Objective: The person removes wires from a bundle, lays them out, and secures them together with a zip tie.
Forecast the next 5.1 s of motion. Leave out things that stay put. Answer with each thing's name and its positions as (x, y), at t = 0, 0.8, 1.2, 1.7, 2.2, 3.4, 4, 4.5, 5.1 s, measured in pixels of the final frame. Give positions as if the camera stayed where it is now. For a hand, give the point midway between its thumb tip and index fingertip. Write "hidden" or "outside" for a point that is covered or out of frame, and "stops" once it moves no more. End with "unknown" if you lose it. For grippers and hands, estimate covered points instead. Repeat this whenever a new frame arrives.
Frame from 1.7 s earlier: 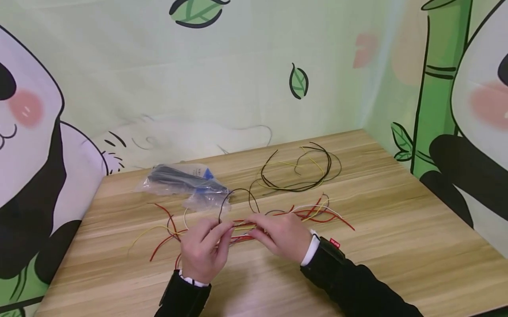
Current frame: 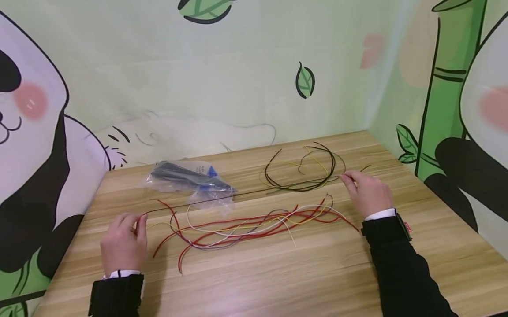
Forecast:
thin dark wire: (246, 193) (243, 215) (246, 221) (245, 223) (245, 223) hidden hidden hidden hidden
yellow wire: (305, 163) (305, 163) (305, 163) (305, 163) (305, 163) (305, 163) (300, 167) (289, 165) (284, 149)
left hand: (152, 211) (155, 220) (160, 227) (163, 223) (168, 217) (223, 229) stops
right hand: (332, 176) (325, 201) (322, 206) (331, 183) (346, 175) (299, 185) (281, 189) (281, 176) (271, 156)

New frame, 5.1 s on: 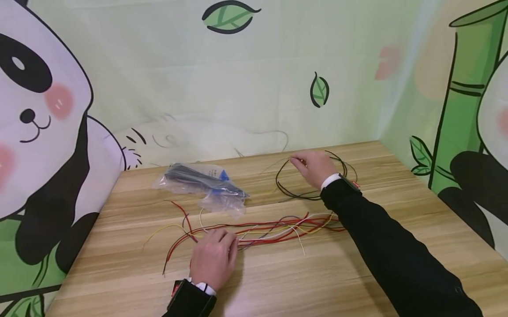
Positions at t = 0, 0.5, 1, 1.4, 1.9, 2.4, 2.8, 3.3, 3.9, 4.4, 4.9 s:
yellow wire: (297, 155) (288, 200) (287, 223) (284, 224) (281, 221) (267, 218) (262, 210) (263, 206) (263, 206) (263, 205) (262, 214)
left hand: (235, 232) (239, 223) (259, 227) (257, 234) (237, 237) (212, 232) (197, 225) (184, 217) (181, 228) (178, 219) (175, 225)
right hand: (284, 162) (279, 196) (271, 230) (275, 229) (286, 217) (300, 206) (315, 196) (328, 194) (336, 192) (341, 191) (344, 194)

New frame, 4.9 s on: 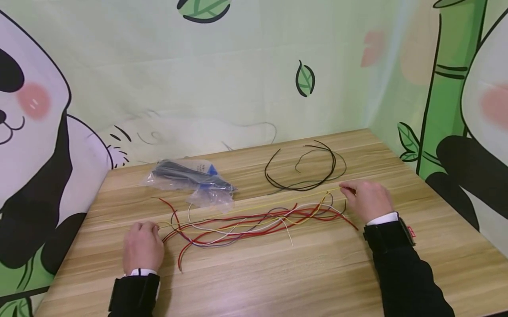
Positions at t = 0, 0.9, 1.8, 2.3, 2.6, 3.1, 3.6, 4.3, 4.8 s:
yellow wire: (248, 208) (251, 223) stops
black wire: (299, 187) (299, 187) (299, 187) (299, 187) (299, 187) (299, 187) (299, 187) (298, 186) (303, 176)
left hand: (162, 222) (167, 225) (177, 217) (178, 216) (181, 216) (187, 217) stops
right hand: (331, 185) (327, 196) (342, 182) (363, 170) (357, 171) (322, 175) (325, 179) (312, 181) (304, 176)

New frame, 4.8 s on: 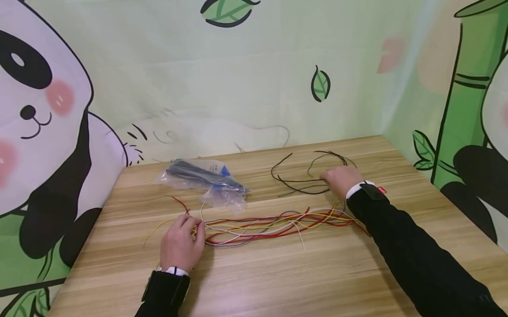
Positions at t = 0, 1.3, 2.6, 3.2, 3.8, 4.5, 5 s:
black wire: (317, 180) (315, 190) (314, 194) (305, 214) (303, 209) (300, 202) (293, 201)
left hand: (204, 218) (222, 211) (265, 208) (272, 211) (272, 212) (262, 213) (245, 214)
right hand: (316, 179) (310, 189) (330, 181) (290, 209) (293, 206) (299, 198) (305, 196)

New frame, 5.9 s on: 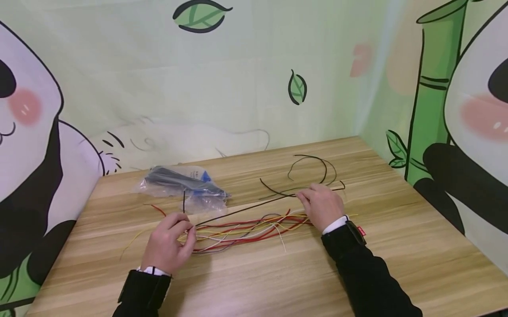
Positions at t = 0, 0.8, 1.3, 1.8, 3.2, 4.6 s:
black wire: (260, 204) (251, 203) (249, 202) (243, 200) (244, 222) (242, 225)
left hand: (195, 223) (180, 221) (176, 220) (161, 217) (172, 235) (187, 225)
right hand: (292, 193) (303, 188) (311, 183) (320, 180) (316, 206) (299, 192)

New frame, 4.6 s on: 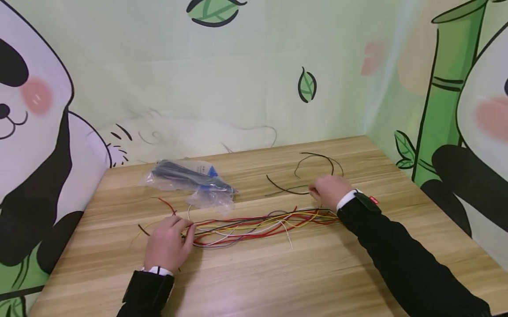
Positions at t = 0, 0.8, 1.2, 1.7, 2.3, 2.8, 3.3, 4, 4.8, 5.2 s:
black wire: (332, 173) (324, 184) (311, 175) (303, 185) (287, 197) (269, 214) (254, 224) (252, 219) (258, 205) (259, 203)
left hand: (194, 220) (195, 221) (195, 220) (196, 221) (202, 219) (215, 216) (224, 224) (221, 231) (211, 227) (203, 226)
right hand: (306, 190) (291, 194) (287, 181) (279, 180) (265, 192) (252, 210) (242, 222) (248, 217) (258, 200) (269, 194)

